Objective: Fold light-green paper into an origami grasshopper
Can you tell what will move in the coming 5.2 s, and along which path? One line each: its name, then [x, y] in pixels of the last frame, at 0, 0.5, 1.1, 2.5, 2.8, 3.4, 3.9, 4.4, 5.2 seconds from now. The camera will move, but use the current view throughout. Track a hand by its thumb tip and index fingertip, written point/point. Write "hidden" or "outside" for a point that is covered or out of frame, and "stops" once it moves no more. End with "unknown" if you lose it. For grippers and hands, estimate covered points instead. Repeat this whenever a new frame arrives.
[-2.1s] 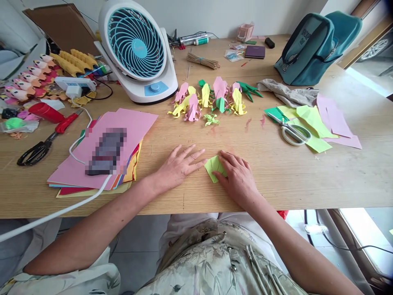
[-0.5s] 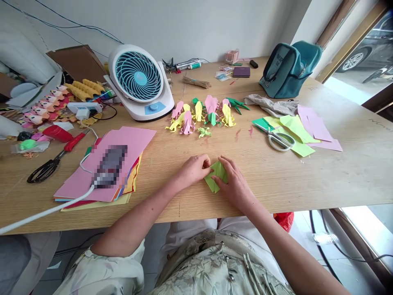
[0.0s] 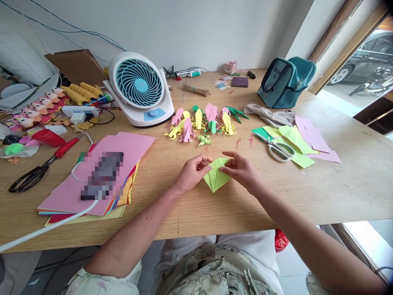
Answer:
light-green folded origami paper: [216, 175] [203, 175] [200, 162] [203, 168] [204, 167] [205, 162] [205, 160] [210, 166] [206, 171]
left hand: [214, 168]/[214, 163] [209, 164]/[199, 169] [199, 152]/[191, 162] [200, 155]/[192, 167] [200, 157]/[193, 167] [207, 161]/[202, 163] [209, 164]/[207, 159] [208, 167]/[216, 162] [206, 161]/[207, 163]
right hand: [218, 168]/[220, 154] [203, 169]/[203, 153] [199, 178]/[202, 183] [206, 168]/[216, 175] [206, 166]/[216, 174] [210, 160]/[217, 170] [209, 159]/[215, 169] [214, 162]/[208, 153] [206, 170]/[207, 164]

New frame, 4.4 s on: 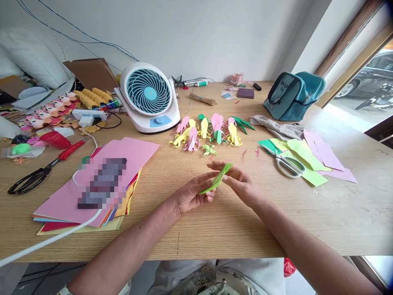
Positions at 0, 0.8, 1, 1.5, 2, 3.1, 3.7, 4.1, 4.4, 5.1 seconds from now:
light-green folded origami paper: [217, 179] [211, 184] [209, 187] [207, 200] [214, 211] [214, 206] stops
left hand: [215, 182]/[222, 175] [212, 174]/[213, 175] [212, 179]/[213, 178] [212, 188]/[214, 187] [211, 201]/[217, 205] [210, 214]/[224, 202] [208, 216]/[218, 209] [211, 211]/[216, 210] [211, 213]/[223, 204] [208, 214]/[217, 209]
right hand: [221, 176]/[215, 166] [211, 183]/[212, 177] [213, 182]/[211, 171] [219, 192]/[215, 195] [226, 205]/[219, 205] [234, 213]/[230, 214] [232, 207]/[226, 208] [230, 212]/[226, 211] [232, 213]/[225, 211] [230, 205]/[229, 209]

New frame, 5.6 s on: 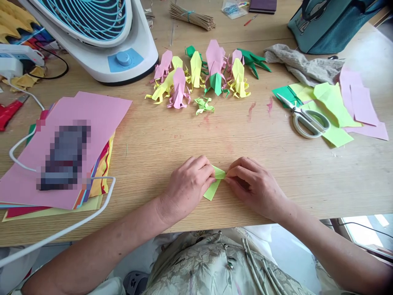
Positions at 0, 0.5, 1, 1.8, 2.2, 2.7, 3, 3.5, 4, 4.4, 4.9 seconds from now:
left hand: [213, 177]/[210, 181] [210, 175]/[212, 177] [200, 185]/[212, 179] [200, 188]/[213, 181] [201, 187]/[213, 180] [203, 186]/[215, 178] [205, 187]/[217, 178] [203, 187]/[217, 179] [201, 190]/[214, 178] [214, 200]/[219, 178] [216, 199]/[216, 177]
right hand: [230, 178]/[228, 182] [231, 173]/[232, 178] [231, 173]/[233, 177] [232, 172]/[234, 177] [232, 172]/[234, 178] [232, 173]/[234, 177] [232, 173]/[234, 176] [231, 185]/[216, 177] [225, 198]/[219, 175] [226, 201]/[224, 174] [230, 198]/[227, 175]

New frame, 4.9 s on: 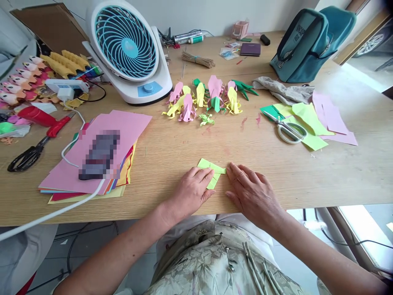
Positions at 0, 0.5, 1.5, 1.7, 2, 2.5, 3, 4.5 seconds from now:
light-green folded origami paper: [212, 172] [216, 176] [218, 179] [220, 179] [220, 179] [219, 178] [218, 177] [227, 178]
left hand: [216, 191]/[216, 173] [213, 177]/[217, 172] [220, 166]/[217, 166] [217, 164]/[223, 159] [220, 167]/[226, 161] [225, 171]/[226, 163] [224, 171]/[221, 164] [222, 169]/[223, 167]
right hand: [228, 190]/[225, 171] [228, 174]/[224, 168] [223, 171]/[219, 159] [224, 169]/[223, 161] [223, 168]/[225, 163] [225, 168]/[225, 162] [226, 167]/[224, 160] [227, 163]/[227, 156]

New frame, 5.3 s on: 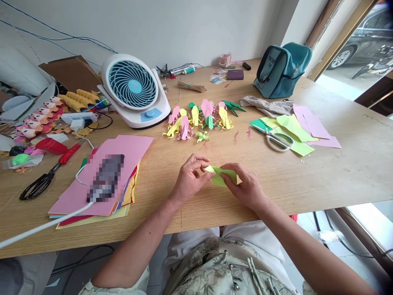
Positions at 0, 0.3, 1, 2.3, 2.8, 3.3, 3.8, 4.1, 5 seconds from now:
left hand: [215, 173]/[212, 170] [214, 173]/[214, 170] [215, 170]/[209, 166] [223, 174]/[218, 163] [219, 173]/[215, 162] [214, 167]/[213, 156] [223, 173]/[217, 175] [218, 169]/[215, 175] [221, 170]/[216, 172]
right hand: [224, 175]/[222, 169] [222, 174]/[222, 164] [221, 174]/[222, 160] [221, 173]/[224, 159] [220, 175]/[223, 161] [222, 172]/[225, 159] [219, 175]/[222, 162] [220, 176]/[222, 162] [221, 171]/[225, 159]

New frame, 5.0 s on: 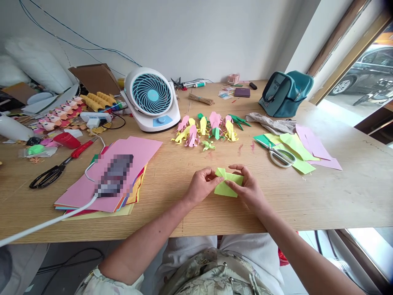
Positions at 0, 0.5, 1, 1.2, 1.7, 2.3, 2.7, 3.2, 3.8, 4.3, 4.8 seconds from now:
light-green folded origami paper: [228, 183] [222, 184] [222, 192] [222, 193] [221, 188] [220, 192] [220, 195] [225, 184] [223, 172] [223, 170] [220, 172]
left hand: [226, 179]/[220, 181] [221, 176]/[215, 179] [221, 178]/[213, 186] [221, 178]/[212, 185] [222, 177]/[215, 182] [225, 180]/[216, 184] [225, 177]/[215, 184] [222, 175]/[216, 182] [219, 172]/[215, 177] [223, 177]/[217, 177] [219, 180]/[217, 179]
right hand: [226, 181]/[230, 169] [226, 181]/[226, 172] [221, 186]/[226, 191] [220, 188]/[224, 192] [220, 190]/[224, 192] [218, 193]/[223, 197] [217, 194]/[223, 197] [224, 183]/[225, 185] [229, 176]/[232, 185] [226, 180]/[226, 185] [224, 182]/[225, 184]

